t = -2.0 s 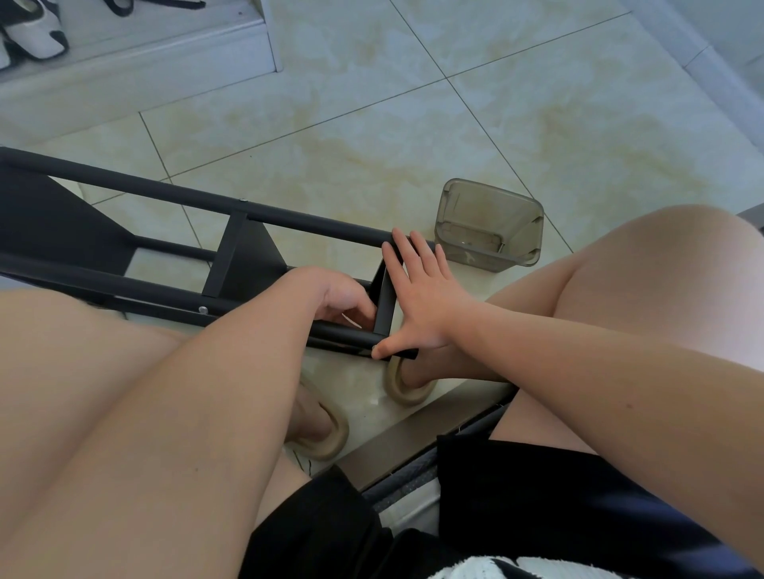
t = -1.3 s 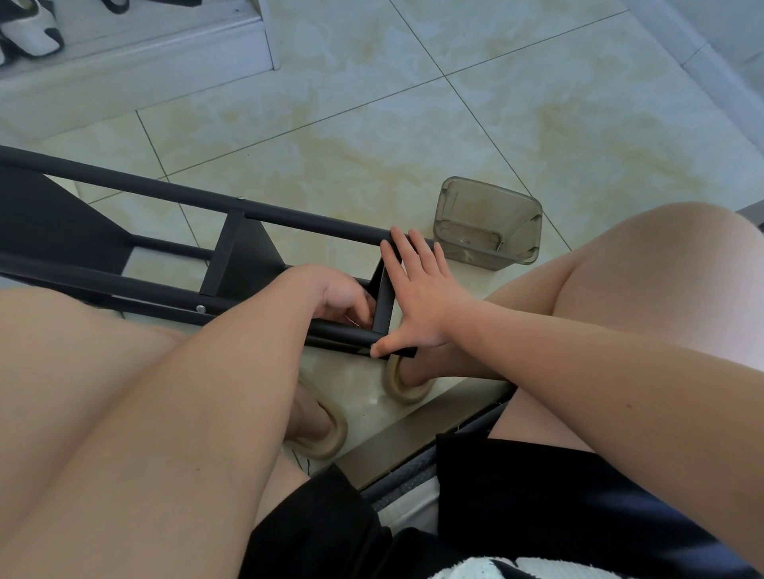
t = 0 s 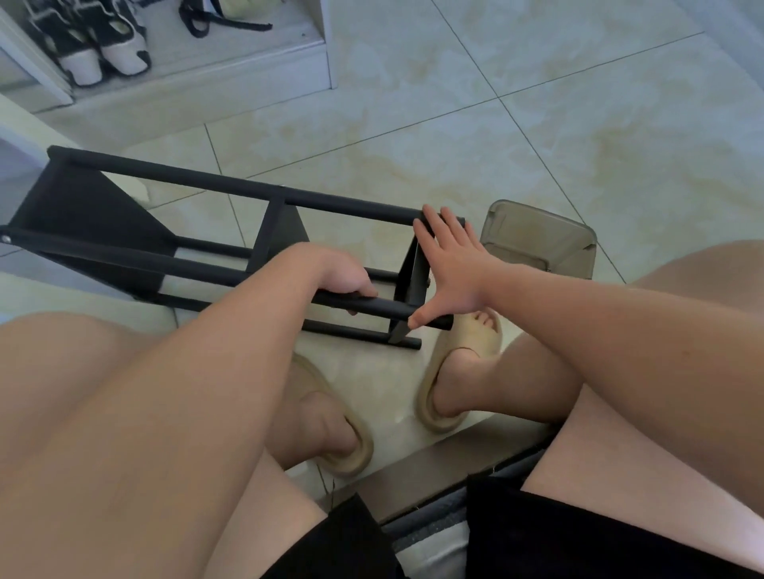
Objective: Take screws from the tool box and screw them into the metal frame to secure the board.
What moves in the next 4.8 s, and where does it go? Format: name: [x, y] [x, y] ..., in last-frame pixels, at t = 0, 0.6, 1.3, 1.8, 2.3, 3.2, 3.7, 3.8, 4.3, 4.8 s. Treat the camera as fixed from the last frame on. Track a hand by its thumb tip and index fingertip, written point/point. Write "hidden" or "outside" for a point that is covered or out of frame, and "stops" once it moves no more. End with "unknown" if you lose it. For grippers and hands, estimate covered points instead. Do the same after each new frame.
black metal shelf frame: [275, 251] [263, 186] [257, 168] [278, 166] [313, 153] [294, 197] stops
left hand: [375, 292]/[356, 315] [342, 194]/[335, 189] [351, 161]/[317, 161] [358, 119]/[318, 133] [380, 74]/[344, 91] [334, 113]/[320, 109] [479, 180]/[480, 158] [490, 218]/[494, 197] [485, 271]/[477, 262] [489, 268]/[479, 259]
right hand: [402, 324]/[418, 215] [398, 173]/[386, 127] [410, 145]/[410, 137] [418, 112]/[412, 89] [432, 64]/[436, 34] [396, 107]/[409, 88] [509, 185]/[506, 171] [522, 210]/[518, 209] [510, 271]/[507, 271] [491, 269]/[484, 263]

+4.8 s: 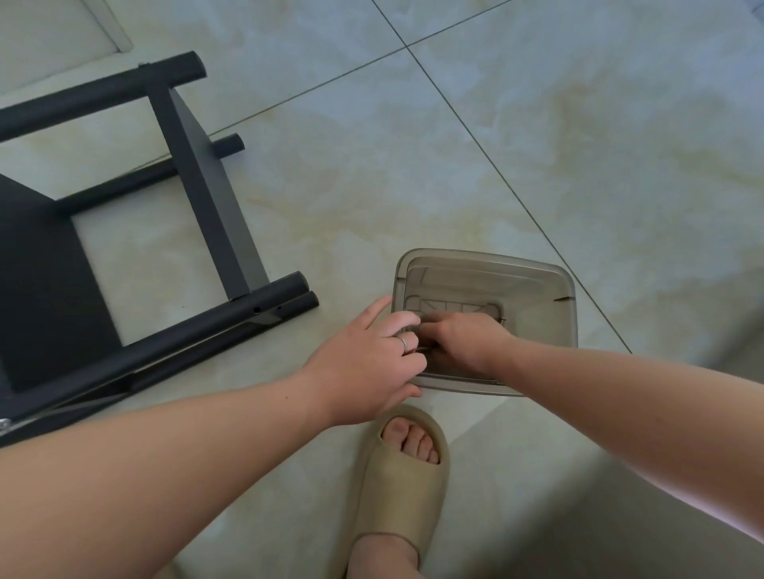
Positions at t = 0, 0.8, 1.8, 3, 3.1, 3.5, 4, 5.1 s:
black metal shelf frame: [48, 293] [48, 293] [48, 293] [16, 282] [17, 281] [22, 279] [22, 280] [20, 266]
silver screw: hidden hidden [229, 296] [254, 312] [258, 312] [257, 311] [253, 310] [254, 277]
left hand: [415, 389]/[398, 368] [418, 386]/[402, 365] [118, 266]/[120, 265] [254, 273]/[250, 307] [254, 272]/[250, 307] [246, 272]/[253, 300] [246, 272]/[250, 302] [239, 241]/[228, 270]
right hand: [426, 348]/[415, 334] [443, 342]/[443, 331] [254, 284]/[231, 292] [269, 305]/[267, 307] [272, 309]/[270, 308] [269, 325]/[274, 324] [261, 322]/[261, 325] [240, 281]/[275, 249]

